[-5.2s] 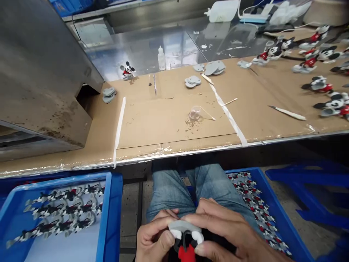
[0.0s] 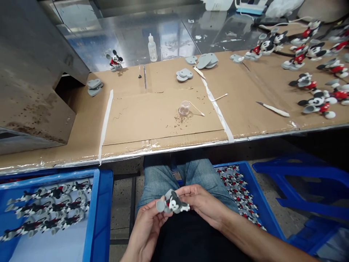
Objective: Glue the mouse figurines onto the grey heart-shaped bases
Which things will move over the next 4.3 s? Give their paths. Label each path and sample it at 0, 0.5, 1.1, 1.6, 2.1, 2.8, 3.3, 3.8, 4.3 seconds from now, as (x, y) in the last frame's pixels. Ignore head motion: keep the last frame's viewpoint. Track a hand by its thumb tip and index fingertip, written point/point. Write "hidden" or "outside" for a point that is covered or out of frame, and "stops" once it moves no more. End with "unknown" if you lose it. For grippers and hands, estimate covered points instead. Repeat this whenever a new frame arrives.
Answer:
mouse figurine with grey base: (173, 204) (174, 196) (172, 195) (172, 193) (172, 193) (171, 189) (165, 182) (172, 184) (178, 185)
left hand: (167, 199)/(167, 199) (168, 191)/(168, 195) (167, 191)/(166, 195) (166, 189)/(166, 193) (165, 189)/(166, 193) (164, 186)/(167, 188) (156, 182)/(165, 183) (161, 195)/(156, 176) (173, 200)/(158, 175)
right hand: (175, 202)/(173, 201) (177, 199)/(178, 196) (175, 197)/(176, 196) (175, 196)/(178, 195) (175, 195)/(176, 193) (175, 189)/(176, 191) (172, 179)/(167, 198) (182, 193)/(172, 192) (187, 195)/(176, 193)

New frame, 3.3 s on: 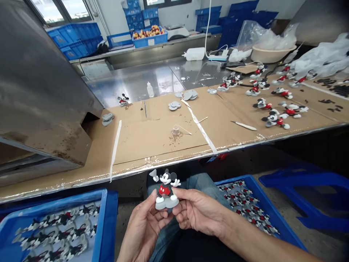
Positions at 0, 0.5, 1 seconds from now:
mouse figurine with grey base: (165, 191) (170, 188) (174, 187)
left hand: (158, 190)/(166, 192) (161, 196)/(158, 185) (169, 196)/(159, 184)
right hand: (171, 188)/(168, 203) (176, 192)/(171, 196) (179, 192)/(173, 195)

